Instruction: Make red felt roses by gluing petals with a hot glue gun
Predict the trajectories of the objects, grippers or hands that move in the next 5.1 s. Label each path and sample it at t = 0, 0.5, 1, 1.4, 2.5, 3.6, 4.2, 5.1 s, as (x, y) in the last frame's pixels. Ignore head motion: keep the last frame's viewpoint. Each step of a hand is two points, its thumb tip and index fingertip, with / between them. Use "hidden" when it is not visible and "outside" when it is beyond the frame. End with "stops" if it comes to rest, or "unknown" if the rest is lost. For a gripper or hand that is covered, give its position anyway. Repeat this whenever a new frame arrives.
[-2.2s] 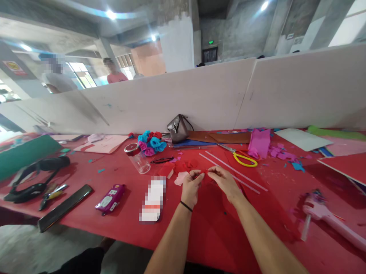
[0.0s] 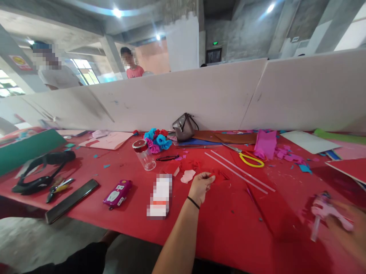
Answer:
pink hot glue gun: hidden (331, 212) (349, 201) (258, 203) (247, 200) (250, 205) (246, 212) (240, 216)
red felt petal: (217, 177) (218, 183) (220, 188) (224, 190) stops
left hand: (217, 176)/(210, 177) (219, 182)/(211, 183) (222, 191)/(220, 187) (219, 191)/(223, 187) (216, 193)/(219, 186) stops

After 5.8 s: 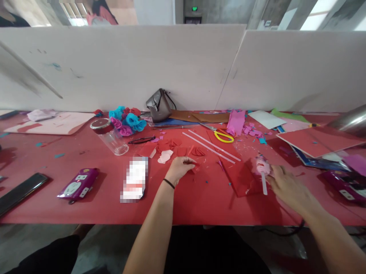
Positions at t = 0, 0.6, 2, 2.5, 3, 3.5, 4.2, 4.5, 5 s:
pink hot glue gun: (262, 167) (275, 171) stops
red rosebud on a thin stem: (188, 153) (187, 145) (188, 144) (190, 143) (191, 147) (191, 143) (193, 147) stops
red felt petal: (197, 164) (195, 155) (195, 152) (202, 146) (202, 147) (200, 146) stops
left hand: (194, 167)/(196, 165) (196, 160)/(193, 153) (196, 156)/(189, 150) (190, 148)/(191, 152) (192, 150)/(191, 154) (192, 148)/(190, 151) (194, 151)/(190, 149) stops
right hand: (267, 175)/(264, 172) (200, 155)/(196, 154) (199, 153)/(197, 155) (204, 141)/(205, 142) (208, 140)/(208, 142) (205, 142)/(205, 143) (202, 143)/(202, 144) stops

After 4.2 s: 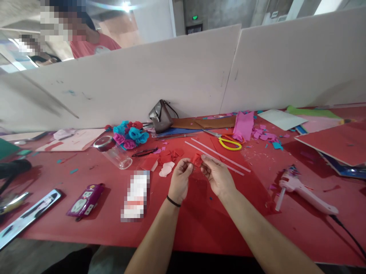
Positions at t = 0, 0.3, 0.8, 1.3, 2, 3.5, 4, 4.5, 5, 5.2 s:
red rosebud on a thin stem: (193, 160) (194, 160) (194, 160) (193, 159) (188, 156) (184, 158) (183, 160) (182, 160) (178, 159) (178, 159)
red felt petal: (198, 160) (197, 160) (197, 160) (197, 160) (190, 158) hidden hidden hidden hidden hidden
left hand: (194, 165)/(191, 162) (194, 165)/(192, 163) (194, 165)/(192, 163) (193, 164)/(191, 163) (190, 163)/(188, 161) (187, 166)/(184, 165) (186, 164)/(183, 163) (186, 165)/(184, 165) stops
right hand: (201, 156)/(202, 157) (202, 156)/(202, 156) (202, 156)/(202, 156) (201, 157)/(201, 157) (191, 168)/(189, 167) (190, 172)/(188, 173) (191, 171)/(189, 172) (192, 171)/(189, 172) stops

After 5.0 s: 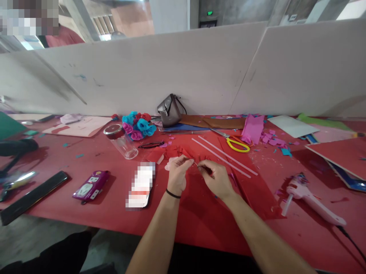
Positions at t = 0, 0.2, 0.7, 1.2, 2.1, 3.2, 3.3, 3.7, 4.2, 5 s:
red rosebud on a thin stem: (187, 155) (187, 154) (189, 158) (190, 157) (191, 157) (193, 158) (194, 158) (192, 157) stops
left hand: (194, 161)/(191, 163) (193, 161)/(190, 163) (194, 160)/(189, 164) (196, 162)/(190, 165) (201, 165)/(197, 168) (196, 162)/(193, 161) (196, 163)/(194, 161) (196, 163)/(191, 162) (195, 163)/(192, 165) (198, 166)/(194, 168)

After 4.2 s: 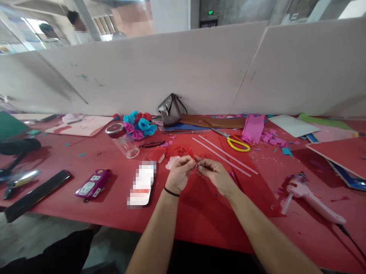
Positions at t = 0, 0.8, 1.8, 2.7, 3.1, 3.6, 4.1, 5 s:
red rosebud on a thin stem: (194, 158) (192, 158) (194, 154) (191, 155) (198, 152) (206, 160) (196, 158) (184, 155)
left hand: (196, 161)/(193, 164) (199, 165)/(195, 167) (202, 163)/(200, 159) (194, 159)/(193, 157) (198, 159)/(198, 159) (199, 165)/(204, 164) (192, 163)/(195, 161) (195, 157)/(193, 159)
right hand: (196, 168)/(196, 170) (195, 169)/(194, 170) (195, 166)/(193, 166) (211, 157)/(209, 154) (207, 160)/(202, 161) (195, 159)/(191, 166) (176, 150)/(179, 153) (202, 156)/(205, 161)

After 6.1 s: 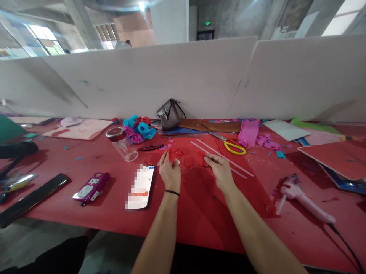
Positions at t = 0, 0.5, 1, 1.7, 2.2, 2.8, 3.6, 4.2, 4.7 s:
pink hot glue gun: (298, 194) (298, 194) (295, 191) (227, 211) (221, 211) (220, 207) (222, 209) (270, 178) (278, 181)
red rosebud on a thin stem: (172, 156) (181, 156) (180, 177) (183, 180) (184, 181) (185, 182) (185, 182) (194, 158) (195, 151)
red felt petal: (201, 160) (199, 164) (193, 195) (195, 198) (194, 200) (194, 201) (195, 200) (204, 175) (203, 162)
left hand: (177, 159)/(175, 154) (198, 163)/(194, 164) (192, 195)/(190, 194) (189, 198)/(189, 196) (189, 200)/(188, 196) (190, 202)/(189, 196) (190, 202)/(189, 197) (202, 176)/(202, 167) (204, 168)/(199, 154)
right hand: (204, 158)/(204, 157) (227, 171)/(222, 165) (296, 198)/(295, 193) (224, 218)/(225, 222) (218, 214)/(222, 221) (216, 211)/(215, 210) (221, 212)/(223, 208) (273, 178)/(267, 170) (203, 165)/(203, 168)

